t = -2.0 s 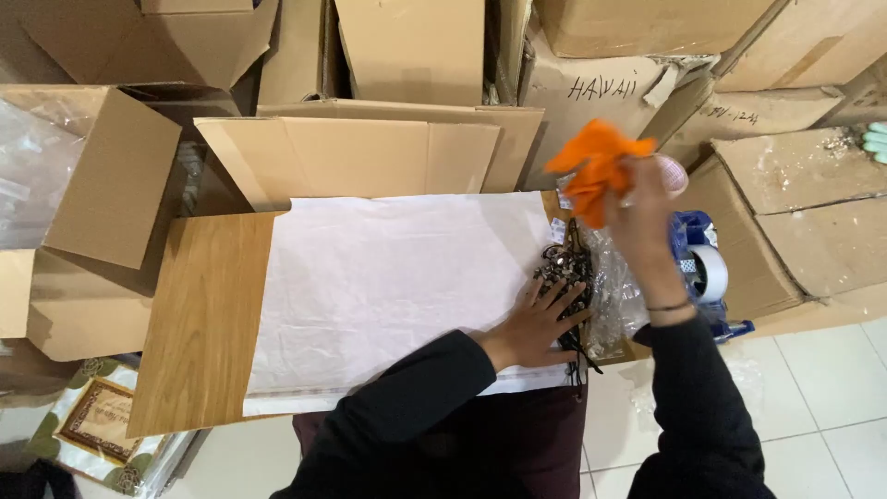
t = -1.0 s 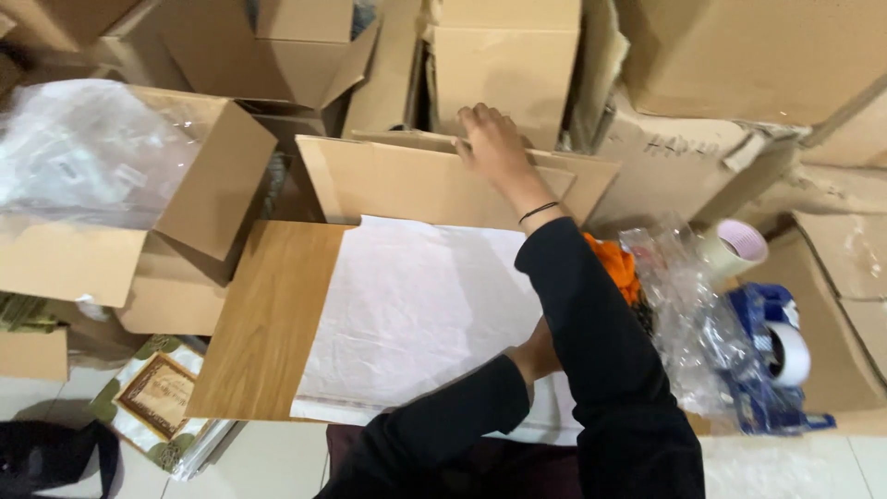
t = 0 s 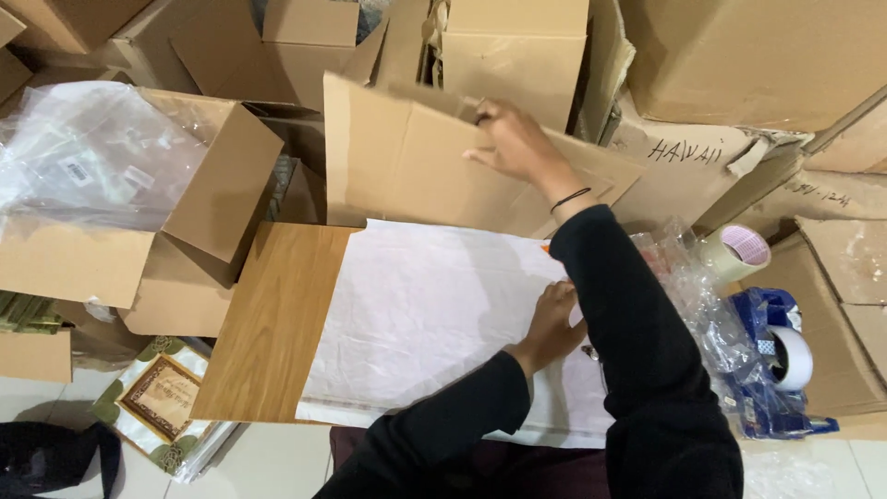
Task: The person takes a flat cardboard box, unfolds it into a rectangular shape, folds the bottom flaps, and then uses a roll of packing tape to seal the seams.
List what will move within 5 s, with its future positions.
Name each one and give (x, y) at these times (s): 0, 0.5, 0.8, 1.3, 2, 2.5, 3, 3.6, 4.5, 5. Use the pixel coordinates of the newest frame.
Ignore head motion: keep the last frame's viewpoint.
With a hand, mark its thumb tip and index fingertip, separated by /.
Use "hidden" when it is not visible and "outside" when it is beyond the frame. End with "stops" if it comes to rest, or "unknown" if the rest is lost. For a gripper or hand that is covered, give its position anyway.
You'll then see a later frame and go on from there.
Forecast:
brown cardboard box with a pale tape mark: (464, 173) (459, 195) (464, 195) (472, 194) (473, 172) (486, 152) (508, 117) (419, 180) (404, 214) (404, 227)
left hand: (595, 312)/(593, 296) (500, 239)/(493, 228) (452, 197)/(458, 156) (471, 186)/(468, 163) (489, 131)/(482, 103) (517, 72)/outside (186, 108)/(121, 88) (175, 201)/(206, 179) (194, 244)/(217, 242) (203, 268)/(219, 261)
right hand: (467, 163)/(479, 135) (447, 185)/(454, 170) (456, 161)/(460, 154) (502, 154)/(484, 156) (523, 131)/(541, 121) unknown

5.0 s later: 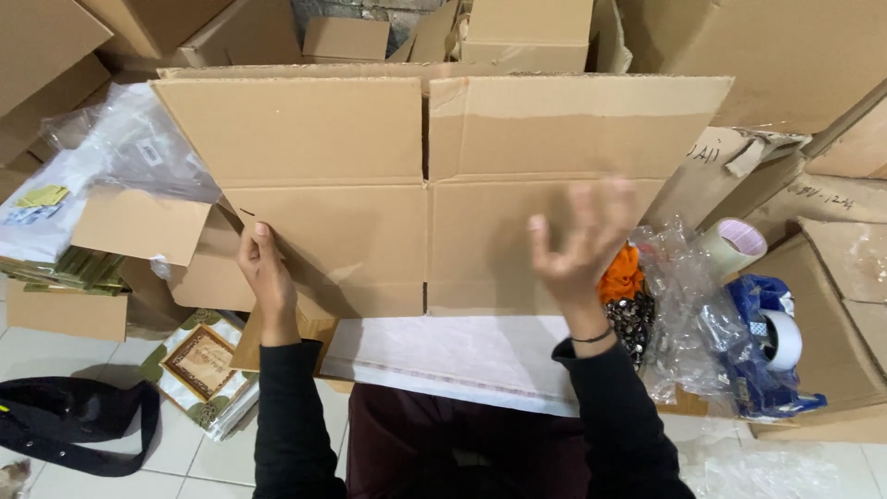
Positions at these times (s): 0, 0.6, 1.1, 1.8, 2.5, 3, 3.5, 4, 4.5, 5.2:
brown cardboard box with a pale tape mark: (430, 208) (429, 198) (421, 192) (427, 208) (457, 224) (487, 265) (519, 260) (518, 269) (479, 234) (461, 259)
left hand: (258, 232)/(270, 229) (262, 233)/(279, 238) (257, 231)/(273, 235) (259, 250)/(276, 265) (283, 306)/(306, 306) (328, 369)/(334, 357) (358, 425)/(339, 357) (315, 355)/(394, 252) (312, 306)/(299, 251) (281, 253)/(302, 220)
right hand: (536, 217)/(574, 187) (400, 197)/(398, 165) (407, 193)/(400, 159) (411, 214)/(428, 206) (485, 357)/(479, 350) (544, 448)/(573, 441) (634, 430)/(661, 412) (612, 379)/(741, 303) (624, 344)/(691, 319) (678, 397)/(599, 326)

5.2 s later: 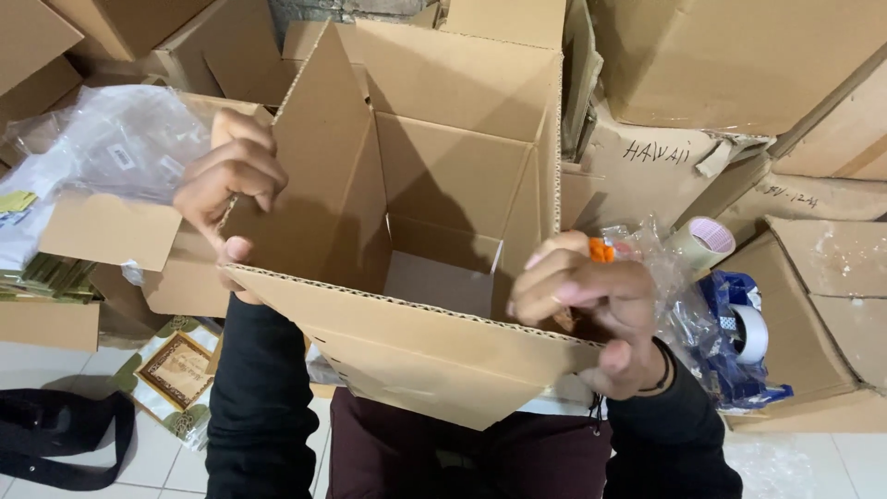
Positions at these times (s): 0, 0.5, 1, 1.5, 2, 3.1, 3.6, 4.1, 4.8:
brown cardboard box with a pale tape mark: (423, 243) (420, 236) (428, 233) (418, 230) (456, 223) (448, 238) (452, 246) (450, 245) (460, 241)
left hand: (246, 240)/(271, 211) (235, 270)/(264, 205) (314, 230)/(243, 193) (312, 217)/(261, 191) (332, 119)/(294, 91) (301, 332)/(365, 271) (355, 333)/(382, 294) (403, 375)/(362, 299) (343, 327)/(353, 284)
right hand: (623, 366)/(555, 304) (607, 278)/(558, 225) (566, 253)/(613, 271) (545, 315)/(548, 316) (316, 381)/(378, 322) (579, 218)/(594, 167) (567, 224)/(542, 189) (598, 234)/(556, 202) (601, 249)/(592, 188)

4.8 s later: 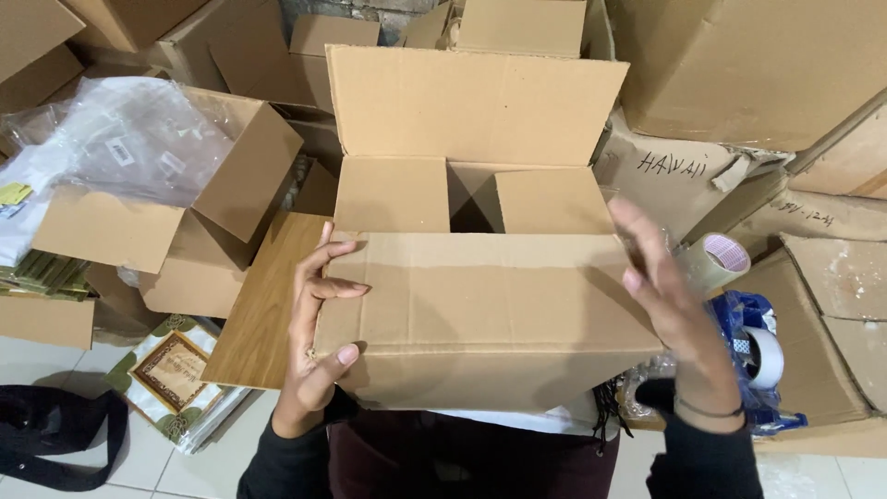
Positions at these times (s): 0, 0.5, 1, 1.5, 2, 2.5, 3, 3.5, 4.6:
brown cardboard box with a pale tape mark: (478, 256) (487, 260) (494, 274) (492, 270) (493, 275) (498, 278) stops
left hand: (354, 347)/(365, 298) (348, 348)/(364, 300) (366, 344)/(377, 294) (374, 365)/(343, 283) (361, 369)/(319, 303) (366, 351)/(349, 322) (368, 336)/(370, 301) (368, 337)/(368, 299) (370, 325)/(371, 258)
right hand: (628, 269)/(617, 203) (518, 134)/(540, 55) (528, 231)/(511, 213) (529, 237)/(495, 215) (545, 218)/(518, 194) (567, 222)/(551, 220) (568, 227)/(549, 220) (573, 225)/(552, 220) (623, 243)/(575, 253)

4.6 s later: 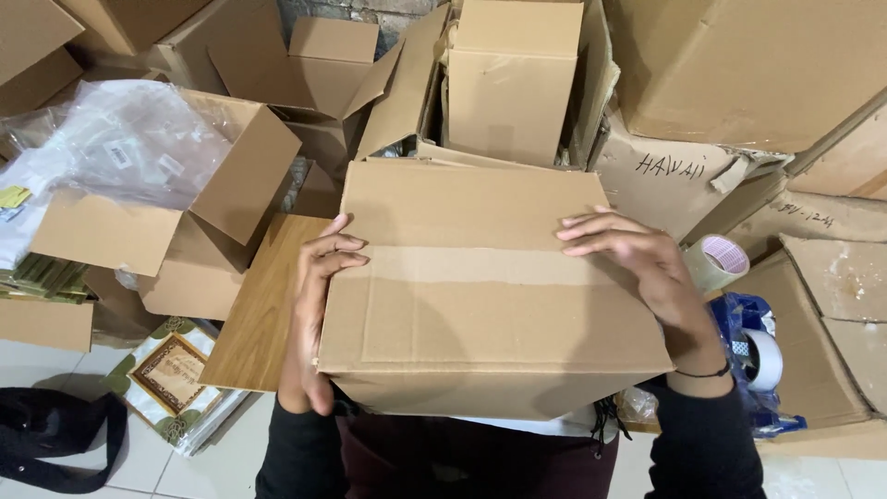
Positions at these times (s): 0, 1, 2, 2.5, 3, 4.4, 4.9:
brown cardboard box with a pale tape mark: (488, 284) (476, 273) stops
left hand: (359, 327)/(361, 260) (323, 313)/(353, 220) (322, 317)/(342, 222) (324, 325)/(350, 219) (312, 332)/(355, 222) (318, 343)/(355, 238) (304, 369)/(359, 230)
right hand: (614, 244)/(567, 254) (657, 328)/(609, 248) (645, 285)/(611, 244) (618, 244)/(603, 244) (623, 239)/(597, 216) (627, 248)/(597, 236) (662, 340)/(589, 251)

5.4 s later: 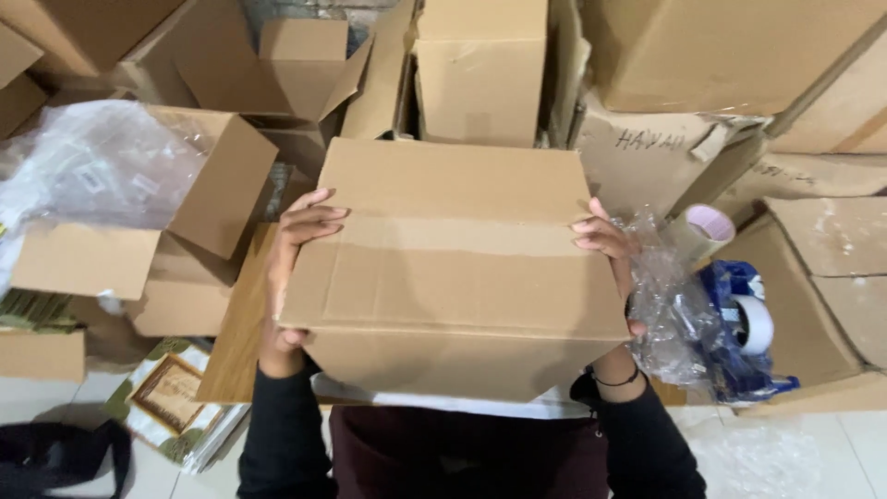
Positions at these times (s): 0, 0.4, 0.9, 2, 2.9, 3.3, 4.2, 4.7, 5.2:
brown cardboard box with a pale tape mark: (455, 263) (450, 269) (465, 274) (481, 238) (459, 253) (454, 274) (446, 273) stops
clear packing tape roll: (701, 230) (701, 230) (701, 230) (716, 222) (702, 159) (613, 198) (530, 219) (503, 240) (501, 238)
left hand: (294, 359)/(336, 231) (306, 325)/(343, 235) (393, 305)/(381, 233) (509, 374)/(473, 231) (518, 371)/(480, 234) (503, 310)/(495, 239) (501, 318)/(511, 249) (502, 322)/(500, 259) (501, 321)/(489, 270)
right hand: (646, 338)/(581, 246) (630, 320)/(574, 246) (630, 309)/(571, 256) (699, 216)/(693, 206) (704, 205)/(704, 196) (621, 258)/(635, 269) (546, 268)/(539, 246) (540, 284)/(519, 256) (531, 271)/(515, 214)

